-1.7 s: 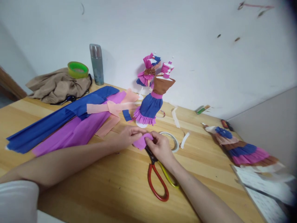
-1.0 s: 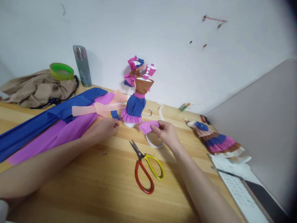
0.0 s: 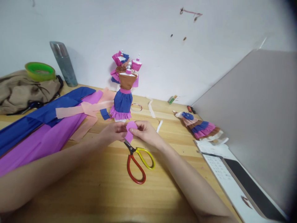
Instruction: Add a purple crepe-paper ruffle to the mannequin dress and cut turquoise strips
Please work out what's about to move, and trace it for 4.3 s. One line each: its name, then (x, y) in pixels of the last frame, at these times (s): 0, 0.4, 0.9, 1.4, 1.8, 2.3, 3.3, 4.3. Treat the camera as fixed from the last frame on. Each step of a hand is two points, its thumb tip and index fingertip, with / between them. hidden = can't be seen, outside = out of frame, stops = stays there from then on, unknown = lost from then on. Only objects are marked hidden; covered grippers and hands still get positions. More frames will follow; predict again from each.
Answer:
purple crepe-paper scrap: (131, 130) (129, 130) (123, 131) (122, 130) (122, 137) (163, 113) (157, 129) (133, 140)
blue crepe-paper scrap: (105, 114) (105, 114) (105, 114) (105, 114) (105, 114) (105, 114) hidden (98, 141)
left hand: (131, 136)/(130, 131) (131, 133)/(131, 132) (126, 134)/(123, 136) (122, 129)/(118, 135) (128, 130)/(121, 142) (112, 121)/(111, 122) (110, 116)/(107, 119) (92, 152)/(90, 158)
right hand: (129, 128)/(132, 132) (125, 131)/(130, 135) (128, 126)/(134, 133) (135, 125)/(135, 126) (123, 137)/(125, 139) (159, 113)/(164, 116) (158, 131)/(156, 130) (131, 144)/(125, 140)

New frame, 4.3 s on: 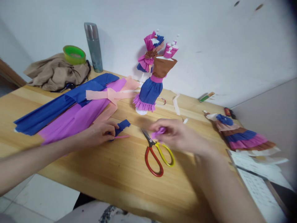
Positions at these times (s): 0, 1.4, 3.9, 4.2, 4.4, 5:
purple crepe-paper scrap: (158, 133) (132, 134) (182, 131) (183, 123) (189, 123) (209, 133)
blue crepe-paper scrap: (123, 126) (123, 133) (179, 136) (179, 125) (184, 124) (201, 134)
white tape roll: (168, 127) (168, 127) (168, 127) (166, 123) (170, 119) (166, 120)
white tape backing strip: (186, 121) (186, 121) (182, 141) (177, 132) (182, 131) (204, 146)
left hand: (114, 135)/(112, 140) (121, 124)/(120, 123) (117, 155)/(114, 159) (119, 140)/(119, 144) (134, 134)/(132, 139) (157, 129)/(160, 135)
right hand: (155, 136)/(149, 131) (126, 137)/(122, 126) (179, 132)/(175, 130) (179, 122)/(179, 125) (181, 118)/(185, 123) (197, 131)/(199, 135)

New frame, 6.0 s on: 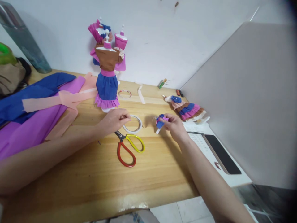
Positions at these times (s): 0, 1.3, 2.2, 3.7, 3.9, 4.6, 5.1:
purple crepe-paper scrap: (163, 120) (136, 115) (112, 128) (109, 143) (97, 138) (93, 136) (106, 137)
blue crepe-paper scrap: (160, 122) (130, 113) (106, 125) hidden hidden hidden hidden
white tape roll: (132, 124) (124, 128) (127, 125) stops
white tape backing strip: (158, 130) (133, 126) (117, 130) hidden hidden (82, 158) (87, 159)
left hand: (131, 119)/(129, 122) (138, 117)/(135, 115) (108, 125)/(111, 130) (116, 141)/(111, 146) (106, 136)/(97, 143) (103, 138)/(94, 145) (113, 139)/(105, 143)
right hand: (157, 119)/(161, 121) (134, 131)/(137, 134) (137, 133)/(137, 136) (136, 136)/(132, 137) (137, 136)/(132, 137) (135, 132)/(135, 135) (135, 135)/(129, 133)

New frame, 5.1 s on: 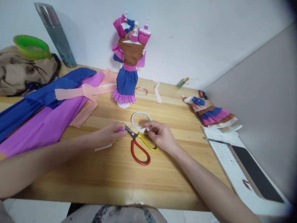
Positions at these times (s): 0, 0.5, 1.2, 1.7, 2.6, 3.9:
purple crepe-paper scrap: (122, 129) (129, 126) (139, 121) (135, 117) hidden (122, 118)
white tape roll: (141, 121) (144, 117) (147, 116) (141, 117) (150, 115) (144, 118)
white tape backing strip: (103, 147) hidden hidden (117, 137) (105, 135) hidden
right hand: (149, 132)/(143, 130) (160, 117)/(159, 113) (159, 112)/(155, 113) (151, 127)/(142, 117) (160, 111)/(157, 115) (155, 117)/(151, 119)

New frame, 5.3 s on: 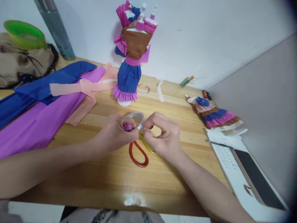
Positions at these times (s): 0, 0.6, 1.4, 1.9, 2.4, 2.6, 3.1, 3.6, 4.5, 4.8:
purple crepe-paper scrap: (128, 128) (106, 100) hidden hidden hidden hidden hidden (103, 112) hidden hidden
white tape roll: (135, 122) (130, 105) (127, 103) (125, 102) (121, 100) (119, 100) (118, 96) (135, 123) (128, 101) (125, 103)
red and yellow scissors: (140, 148) (140, 148) (169, 130) (159, 133) (153, 136) (147, 142) (157, 137) (149, 140) (149, 140) (146, 136)
white tape backing strip: hidden (106, 126) (95, 124) (85, 122) (83, 120) (82, 119) (87, 119) (97, 138) (91, 128) (92, 127)
left hand: (134, 131)/(129, 137) (123, 106)/(114, 111) unknown
right hand: (146, 126)/(147, 132) (169, 104)/(172, 106) (169, 136)/(149, 123) (167, 126)/(141, 130) (149, 129)/(137, 133) (137, 144)/(137, 143) (153, 137)/(146, 127) (151, 120)/(147, 129) (139, 132)/(142, 137) (154, 140)/(142, 129)

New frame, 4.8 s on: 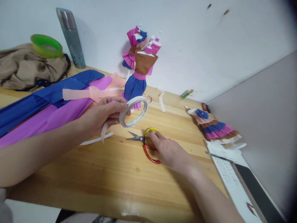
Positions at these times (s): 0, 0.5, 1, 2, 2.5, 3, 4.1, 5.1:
purple crepe-paper scrap: hidden hidden hidden (116, 113) (127, 136) hidden (136, 126) (104, 141)
white tape roll: (134, 111) (130, 113) (129, 115) (132, 124) (141, 128) (151, 132) (145, 126) (145, 126)
red and yellow scissors: (149, 144) (152, 144) (154, 147) (151, 150) (146, 155) (147, 158) stops
white tape backing strip: (104, 131) (100, 138) (100, 141) (108, 146) hidden hidden (132, 137) (132, 137)
long white tape strip: (96, 140) (96, 140) (96, 140) (96, 140) (96, 140) (96, 140) (96, 140) (110, 147)
left hand: (129, 109)/(119, 114) (130, 109)/(114, 113) (127, 108)/(114, 114) (132, 117)/(121, 122) (136, 135)/(129, 141) (139, 140)/(137, 143) (135, 125)/(131, 130) (101, 141)/(98, 144)
right hand: (155, 148)/(145, 137) (155, 149)/(147, 131) (157, 147)/(144, 137) (147, 148)/(144, 141) (151, 157)/(137, 145) (162, 155)/(162, 161) (144, 135)/(144, 136) (152, 137)/(148, 137)

